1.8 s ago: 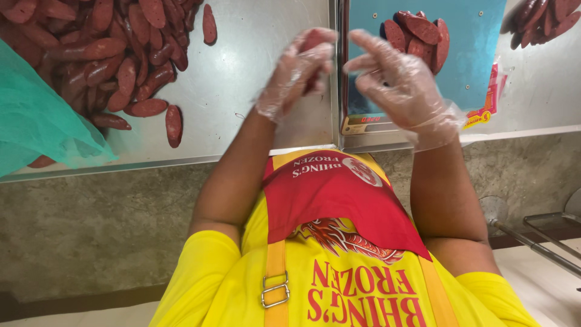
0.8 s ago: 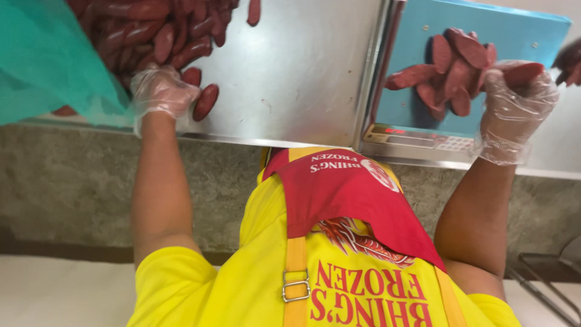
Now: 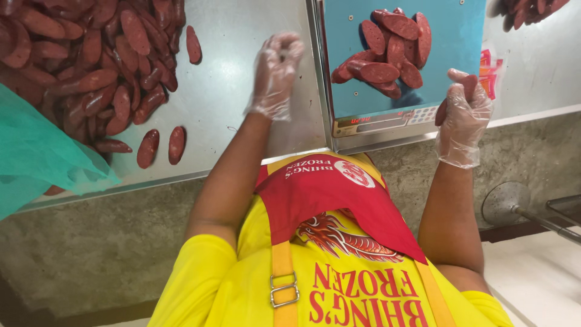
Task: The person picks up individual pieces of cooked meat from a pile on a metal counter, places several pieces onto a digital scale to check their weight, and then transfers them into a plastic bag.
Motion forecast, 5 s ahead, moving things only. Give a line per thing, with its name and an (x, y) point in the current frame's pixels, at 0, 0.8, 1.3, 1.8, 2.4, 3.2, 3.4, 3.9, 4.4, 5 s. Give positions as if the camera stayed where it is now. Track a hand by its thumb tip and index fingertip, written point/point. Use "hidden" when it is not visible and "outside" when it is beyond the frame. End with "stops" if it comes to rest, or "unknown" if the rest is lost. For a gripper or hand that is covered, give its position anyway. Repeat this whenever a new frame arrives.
first bunch of sausage slices: (389, 53) (389, 53) (389, 53) (414, 24) outside (406, 3) outside outside (569, 36) outside
left hand: (305, 50)/(304, 45) (174, 99)/(169, 98) (381, 53)/(385, 32) (373, 52)/(367, 30) (402, 7)/outside (394, 27)/(393, 0) (397, 29)/(395, 14) outside outside outside
right hand: (453, 83)/(449, 75) (325, 132)/(319, 110) (341, 131)/(338, 118) (382, 85)/(449, 32) (413, 28)/outside outside outside outside outside (571, 43)/outside

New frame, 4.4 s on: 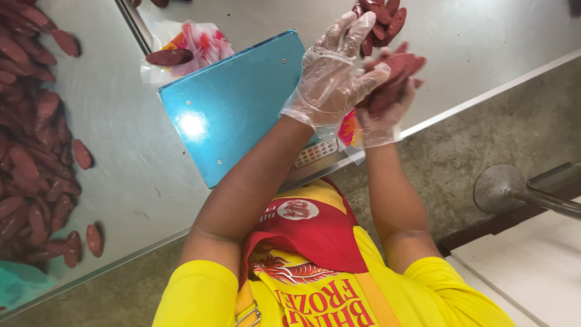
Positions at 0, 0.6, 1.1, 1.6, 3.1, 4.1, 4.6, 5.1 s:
first bunch of sausage slices: (390, 80) (442, 58) (419, 85) stops
second bunch of sausage slices: hidden hidden hidden hidden hidden (101, 236) (223, 147) (255, 127)
left hand: (381, 77)/(361, 17) (262, 66)/(264, 59) (20, 230)/(26, 227) (60, 270)/(61, 267) (66, 272)/(54, 267) (85, 251)/(80, 245) (197, 170)/(186, 153) (188, 142)/(181, 129)
right hand: (408, 78)/(395, 49) (418, 69)/(442, 46) (490, 13)/outside unknown

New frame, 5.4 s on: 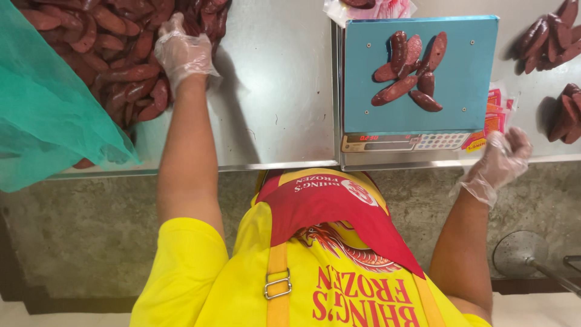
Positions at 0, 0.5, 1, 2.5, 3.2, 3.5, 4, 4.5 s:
large sausage slice: hidden hidden hidden (421, 61) (378, 58) (342, 57) (307, 77) (416, 70)
left hand: (202, 38)/(185, 13) (204, 45)/(200, 29) (259, 35)/(261, 25) (440, 61)/(438, 59) (393, 58)/(398, 51) (351, 59)/(354, 32) (319, 57)/(316, 58) (409, 74)/(404, 39)
right hand: (493, 134)/(514, 125) (483, 188)/(496, 189) (472, 186)/(484, 186) (468, 172)/(480, 170) (458, 117)/(477, 106) (462, 96)/(478, 82) (439, 95)/(454, 86) (448, 92)/(457, 88)

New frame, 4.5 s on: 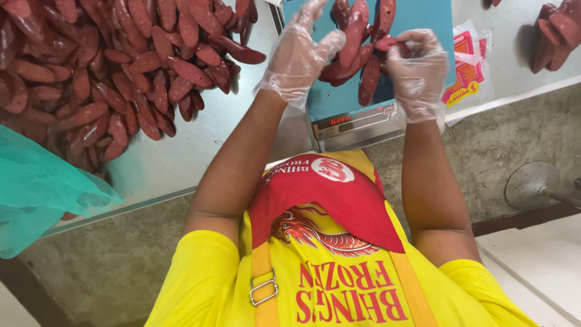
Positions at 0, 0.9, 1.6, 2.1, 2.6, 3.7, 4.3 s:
second bunch of sausage slices: (360, 50) (360, 50) (359, 39) (370, 23) (365, 16) outside (375, 8)
left hand: (338, 41)/(323, 5) (195, 104)/(185, 96) (354, 79)/outside (360, 50)/(368, 2) (347, 25)/(363, 7) outside (328, 11)/outside
right hand: (393, 46)/(400, 39) (411, 65)/(426, 45) (352, 90)/(384, 30) (366, 56)/outside (367, 29)/(368, 11) outside (417, 12)/(419, 8)

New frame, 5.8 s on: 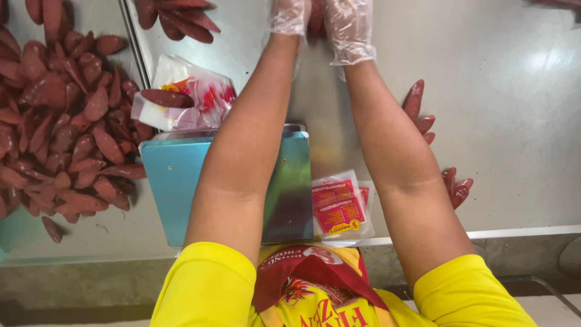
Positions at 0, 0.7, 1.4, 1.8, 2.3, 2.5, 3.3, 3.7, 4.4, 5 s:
second bunch of sausage slices: (316, 16) (270, 40) (270, 40) (270, 40) hidden hidden hidden hidden hidden hidden
three sausage slices: hidden hidden hidden (116, 172) (213, 187) (223, 197) (217, 188) stops
pair of sausage slices: hidden hidden hidden hidden hidden hidden hidden hidden (88, 180) (207, 199)
left hand: outside (6, 265)/(8, 265) (89, 241)/(83, 235) (82, 232)/(78, 226) (100, 225)/(104, 218) (120, 223)/(122, 218) (68, 217)/(59, 212) (80, 193)/(66, 183) (68, 211)/(68, 194) (120, 215)/(109, 200)
right hand: outside outside (115, 187)/(96, 161) (110, 189)/(103, 179) (199, 195)/(197, 181) (218, 207)/(217, 182) (285, 208)/(287, 195) (235, 220)/(234, 213) (241, 226)/(237, 222) (253, 233)/(250, 230)

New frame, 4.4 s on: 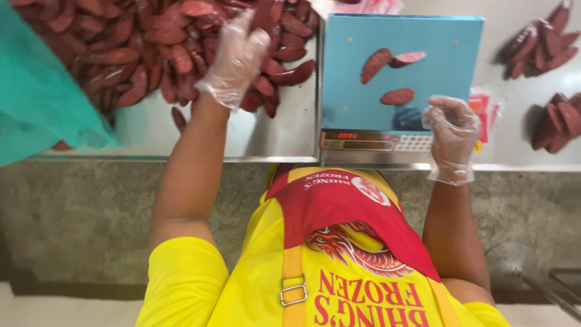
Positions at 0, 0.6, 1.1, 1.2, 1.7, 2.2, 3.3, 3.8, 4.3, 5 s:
pair of sausage slices: (265, 20) (394, 77) stops
small handful of sausage slices: hidden hidden hidden hidden (228, 31) (267, 86) (440, 87) stops
small handful of sausage slices: hidden hidden hidden hidden (203, 78) (222, 77) (214, 83) (365, 77) (430, 77) (430, 77)
left hand: (264, 33)/(265, 15) (333, 50)/(321, 31) (208, 58)/(193, 49) (208, 60)/(190, 50) (196, 80)/(186, 78) (222, 80)/(218, 74) (211, 76)/(201, 73) (364, 67)/(360, 48) (340, 63)/(335, 38) (333, 82)/(320, 83)
right hand: (434, 108)/(436, 100) (449, 115)/(454, 109) (320, 87)/(314, 68) (271, 80)/(254, 53) (229, 52)/(221, 38) (255, 97)/(253, 73) (477, 78)/(500, 47) (510, 80)/(525, 65) (541, 123)/(554, 114) (527, 121)/(539, 113)

